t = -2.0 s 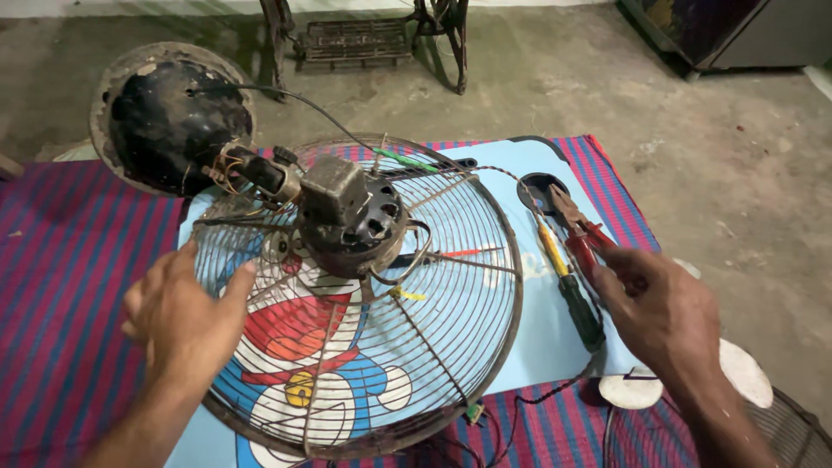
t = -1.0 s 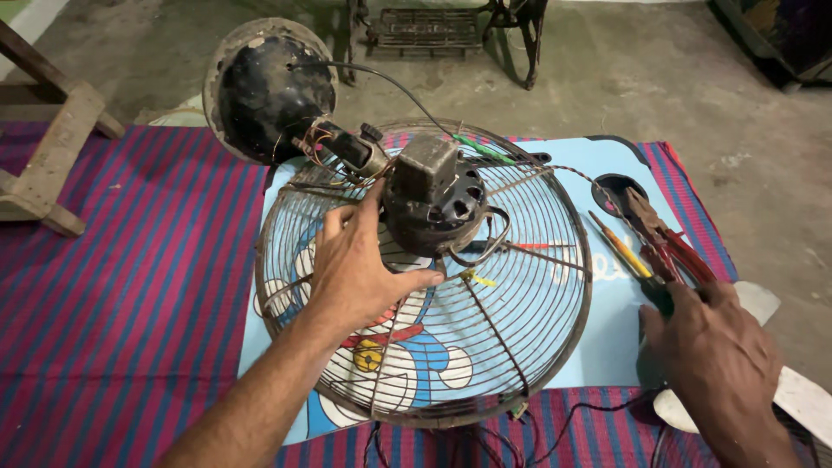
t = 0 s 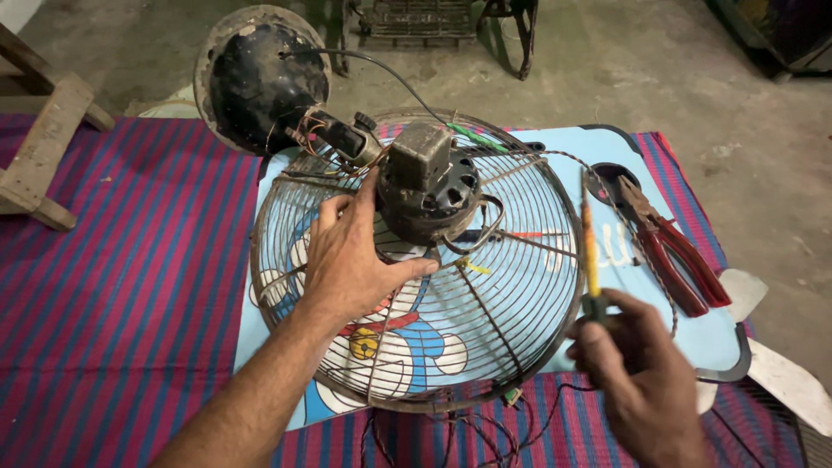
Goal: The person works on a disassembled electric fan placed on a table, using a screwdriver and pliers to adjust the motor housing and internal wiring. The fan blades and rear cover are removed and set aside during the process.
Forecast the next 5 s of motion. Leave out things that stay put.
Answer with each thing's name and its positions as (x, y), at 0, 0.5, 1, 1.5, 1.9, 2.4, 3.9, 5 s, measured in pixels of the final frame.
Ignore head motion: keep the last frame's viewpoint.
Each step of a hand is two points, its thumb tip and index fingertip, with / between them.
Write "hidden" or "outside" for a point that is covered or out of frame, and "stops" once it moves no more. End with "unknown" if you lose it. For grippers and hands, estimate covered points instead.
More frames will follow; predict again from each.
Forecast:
yellow-shafted screwdriver with green handle: (594, 296) (487, 359) (472, 356) (464, 358) (462, 360) (459, 363) (428, 372) (430, 374)
right hand: (591, 332)/(597, 298) (489, 389)/(497, 345) (480, 380)/(482, 345) (469, 380)/(472, 350) (464, 378)/(470, 352) (458, 386)/(461, 346) (419, 389)/(435, 354) (424, 395)/(435, 359)

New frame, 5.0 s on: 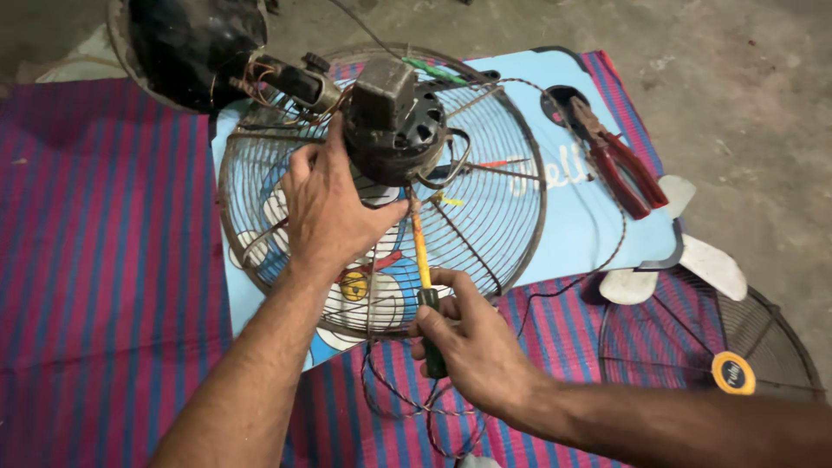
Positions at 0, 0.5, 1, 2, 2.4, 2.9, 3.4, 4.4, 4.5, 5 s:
yellow-shafted screwdriver with green handle: (426, 289) (433, 283) (447, 281) (446, 277) (448, 277) (447, 277) (444, 276) (453, 276) (450, 278) (445, 281)
left hand: (405, 209)/(330, 112) (405, 206)/(328, 107) (404, 207)/(326, 104) (403, 204)/(329, 104) (404, 201)/(329, 103) (394, 184)/(330, 105) (394, 186)/(329, 104) (401, 190)/(329, 106) stops
right hand: (420, 313)/(424, 283) (429, 305)/(425, 266) (444, 304)/(445, 270) (457, 294)/(439, 271) (459, 293)/(442, 267) (449, 298)/(441, 264) (446, 297)/(435, 267) (444, 290)/(456, 265) (437, 292)/(450, 267) (438, 294)/(445, 262)

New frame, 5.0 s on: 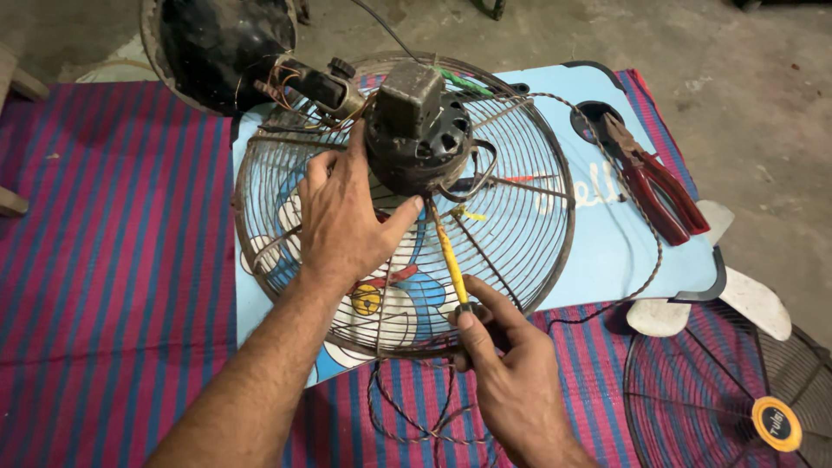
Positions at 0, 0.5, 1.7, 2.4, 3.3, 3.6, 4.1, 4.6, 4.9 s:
right hand: (455, 314)/(464, 281) (458, 312)/(474, 294) (444, 316)/(456, 283) (444, 319)/(462, 281) (441, 310)/(457, 280) (445, 315)/(454, 278) (460, 301)/(440, 286) (452, 313)/(458, 286) (452, 316)/(457, 286)

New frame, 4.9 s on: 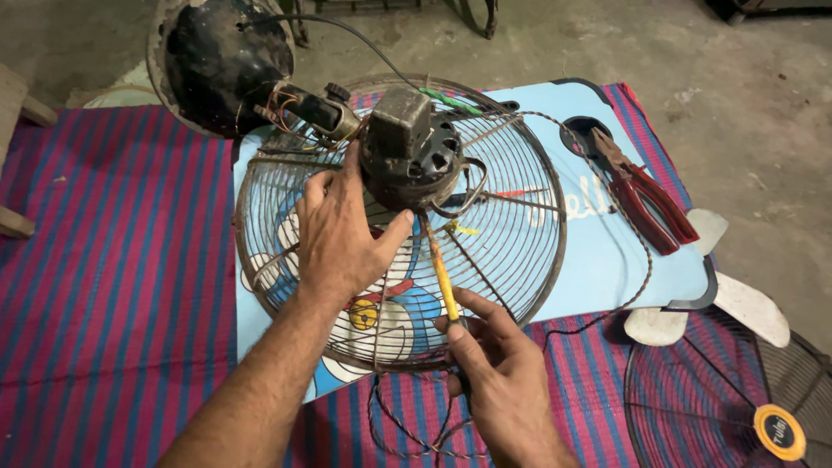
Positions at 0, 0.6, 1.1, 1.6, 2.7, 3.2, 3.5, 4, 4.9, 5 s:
right hand: (449, 327)/(454, 297) (446, 325)/(445, 293) (454, 321)/(438, 304) (441, 331)/(453, 288) (438, 330)/(455, 292) (448, 326)/(459, 297) stops

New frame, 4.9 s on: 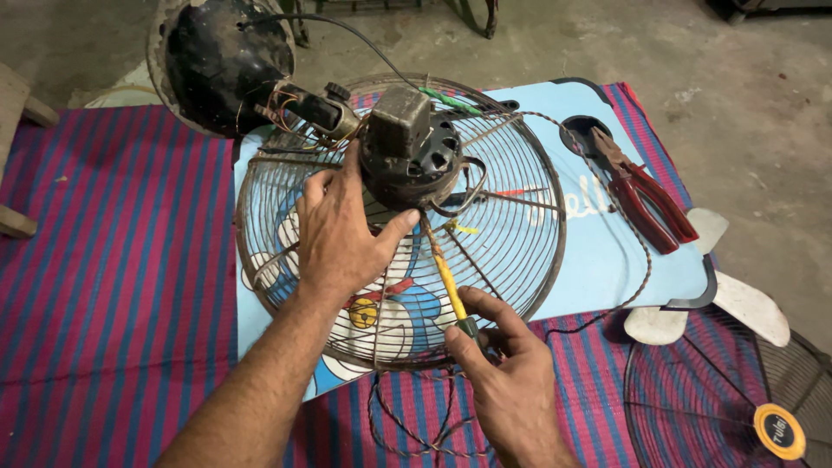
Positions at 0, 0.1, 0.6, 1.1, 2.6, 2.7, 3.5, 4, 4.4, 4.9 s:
yellow-shafted screwdriver with green handle: (463, 316) (462, 317) (463, 316) (461, 314) (465, 312) (466, 313) (473, 313) (514, 297) (544, 255) (595, 230)
right hand: (446, 329)/(460, 297) (445, 330)/(460, 298) (447, 336)/(460, 295) (457, 321)/(457, 291) (461, 320)/(468, 296) (460, 318)/(469, 293) (459, 323)/(480, 298) (507, 305)/(518, 281) (534, 280)/(550, 249) (588, 249)/(597, 223)

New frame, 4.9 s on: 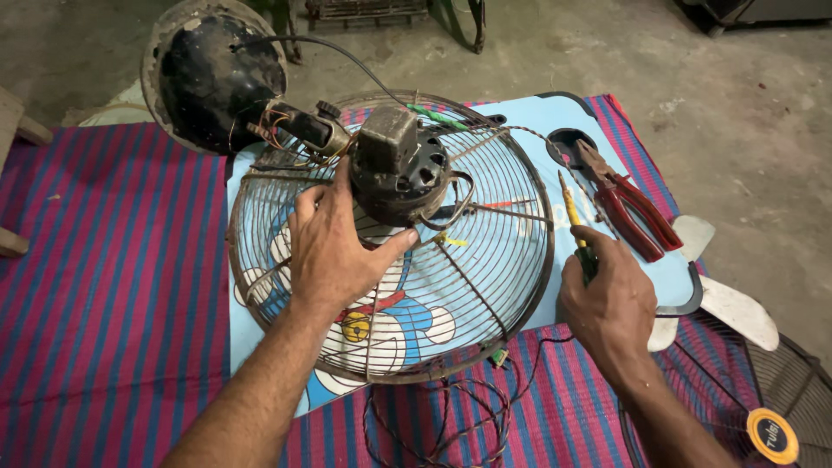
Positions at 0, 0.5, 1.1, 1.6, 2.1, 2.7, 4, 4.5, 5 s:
right hand: (575, 260)/(583, 234) (570, 253)/(576, 227) (496, 268)/(501, 249) (420, 245)/(429, 230) (412, 230)/(426, 232) (411, 234)/(422, 229) (495, 233)/(511, 232) (515, 226)/(521, 215) (554, 221)/(558, 203)

